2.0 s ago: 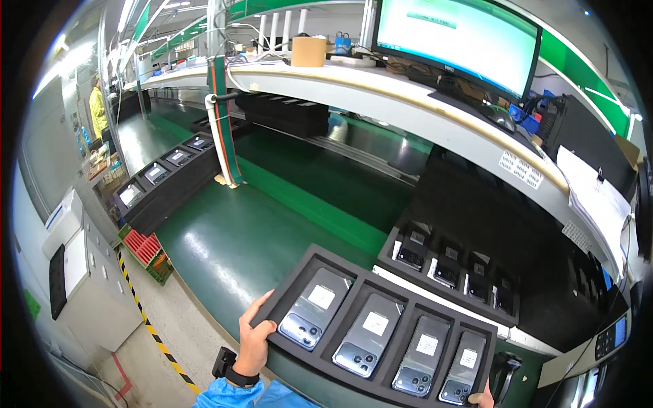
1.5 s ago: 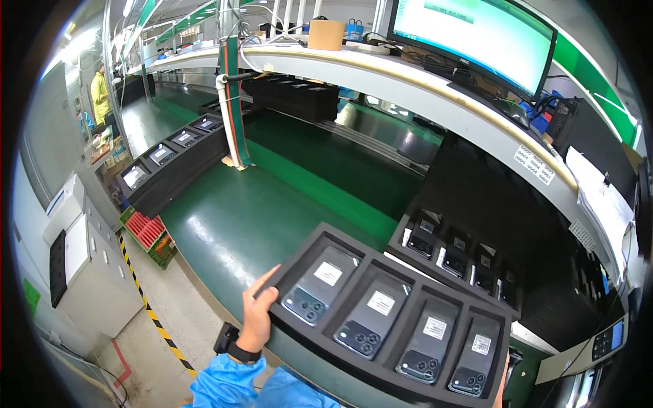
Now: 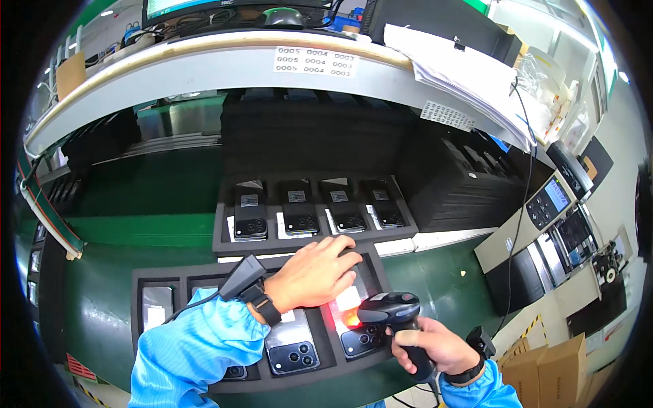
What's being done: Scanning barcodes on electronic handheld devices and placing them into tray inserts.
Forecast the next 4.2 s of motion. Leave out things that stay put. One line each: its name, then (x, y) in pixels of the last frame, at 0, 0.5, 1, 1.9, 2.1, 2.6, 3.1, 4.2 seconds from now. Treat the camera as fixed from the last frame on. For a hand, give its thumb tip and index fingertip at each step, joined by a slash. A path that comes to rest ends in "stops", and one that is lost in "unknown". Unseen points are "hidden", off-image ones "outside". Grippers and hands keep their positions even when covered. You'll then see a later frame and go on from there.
black barcode scanner: (400, 321) (425, 300) (433, 279) (429, 272) (428, 274) (435, 284) stops
left hand: (352, 275)/(356, 260) (357, 286)/(361, 269) (371, 270)/(355, 262) (369, 267)/(366, 255) (369, 266)/(365, 256) (373, 266)/(366, 258) (361, 277)/(362, 259) (346, 270)/(351, 257)
right hand: (397, 336)/(387, 335) (417, 307)/(406, 321) (430, 281)/(438, 278) (430, 277)/(436, 271) (429, 278)/(436, 272) (429, 276)/(437, 271) (470, 262)/(484, 251) (543, 240)/(536, 244)

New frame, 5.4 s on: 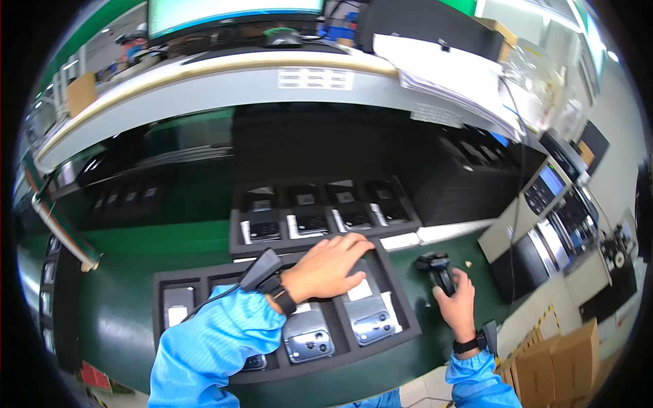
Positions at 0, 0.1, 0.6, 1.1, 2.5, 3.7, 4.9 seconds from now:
black barcode scanner: (439, 271) (438, 270) (425, 270) (425, 270) (432, 270) (452, 266) (433, 272)
black foam phone tray: hidden hidden (125, 201) (140, 194) (117, 309) stops
left hand: (360, 276)/(368, 247) (349, 275)/(354, 248) (186, 229)/(183, 228) (196, 214)/(187, 195) (100, 312)/(96, 301) (320, 285)/(317, 270) (321, 282)/(318, 266)
right hand: (440, 289)/(456, 269) (437, 289)/(448, 274) (418, 287)/(421, 261) (396, 305)/(401, 279) (430, 284)/(433, 283) (447, 284)/(448, 271) (445, 263)/(452, 249)

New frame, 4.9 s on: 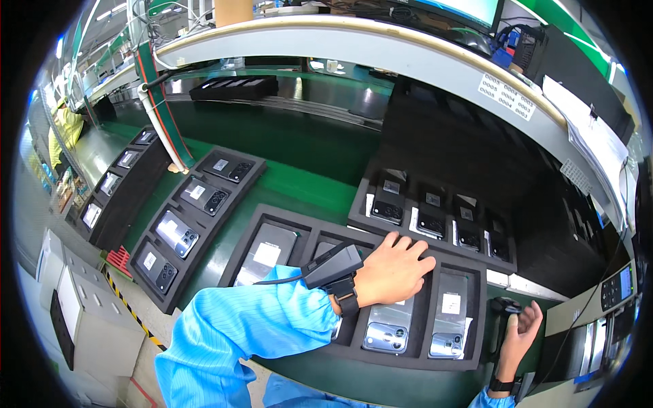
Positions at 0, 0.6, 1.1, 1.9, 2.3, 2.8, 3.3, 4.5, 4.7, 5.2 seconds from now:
gray-blue smartphone: (391, 319) (391, 319) (391, 319) (391, 319) (391, 319) (380, 304) (381, 312) (393, 304) stops
white printed label: hidden hidden hidden hidden hidden (605, 332) (494, 306) (414, 328) stops
left hand: (418, 282)/(421, 266) (420, 281)/(426, 264) (423, 284)/(425, 265) (419, 283)/(423, 263) (420, 281)/(424, 260) (396, 258)/(393, 250) (403, 265)/(397, 256) unknown
right hand: (518, 316)/(529, 306) (339, 359)/(339, 326) (329, 349)/(337, 306) (340, 367)/(355, 342) (583, 328)/(585, 323) (603, 325)/(596, 322) (490, 330)/(477, 339) (494, 297)/(499, 279) (485, 304)/(486, 292) (290, 358)/(270, 294)

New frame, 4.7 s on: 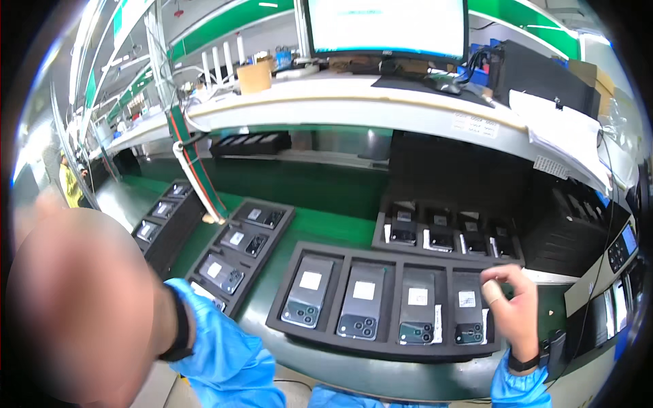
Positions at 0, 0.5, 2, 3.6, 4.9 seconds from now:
black barcode scanner: (556, 347) (556, 347) (522, 309) (542, 298) (529, 293)
right hand: (489, 287)/(488, 277) (344, 336)/(331, 284) (519, 332)/(530, 324) (518, 315)/(522, 317) (514, 320)/(521, 318)

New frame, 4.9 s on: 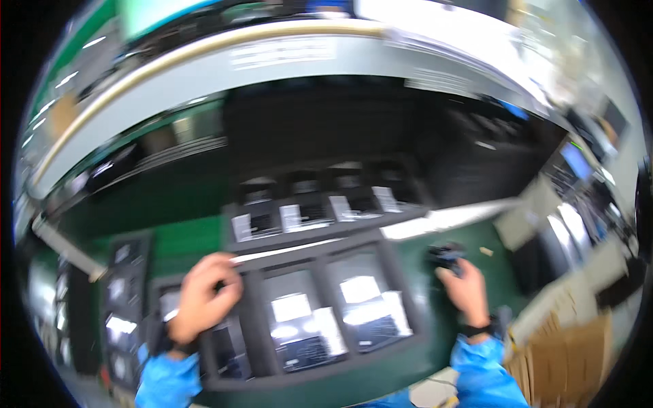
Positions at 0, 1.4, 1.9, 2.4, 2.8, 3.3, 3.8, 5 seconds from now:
black barcode scanner: (449, 260) (429, 293) (429, 293) (429, 293) (431, 280) (433, 265) (435, 252) (475, 260)
white printed label: hidden hidden hidden (506, 220) (260, 327) (258, 343) stops
left hand: (236, 290)/(234, 287) (251, 283)/(247, 280) (252, 279)/(248, 277) (251, 280)/(246, 278) (235, 274)/(238, 263) (257, 287)/(250, 257) (170, 277)/(179, 269) (202, 301)/(188, 269)

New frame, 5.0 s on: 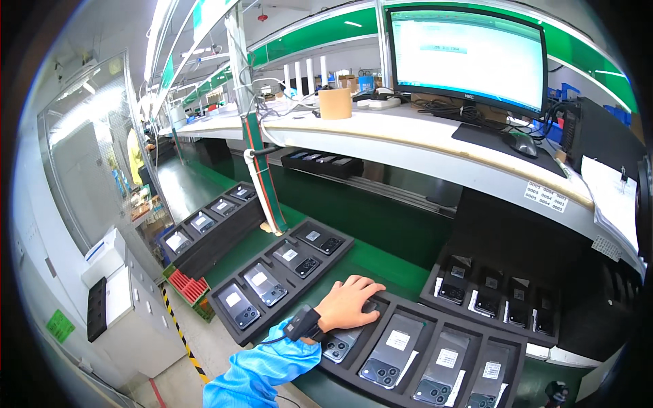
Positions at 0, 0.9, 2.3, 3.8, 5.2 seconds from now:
black barcode scanner: (556, 394) (546, 388) hidden (542, 385) (542, 385)
left hand: (375, 315)/(381, 288) (364, 306)/(367, 299) (374, 307)/(373, 299) (369, 301)/(374, 284) (373, 300)/(377, 280)
right hand: (541, 406)/(553, 396) (534, 399)/(535, 400) unknown

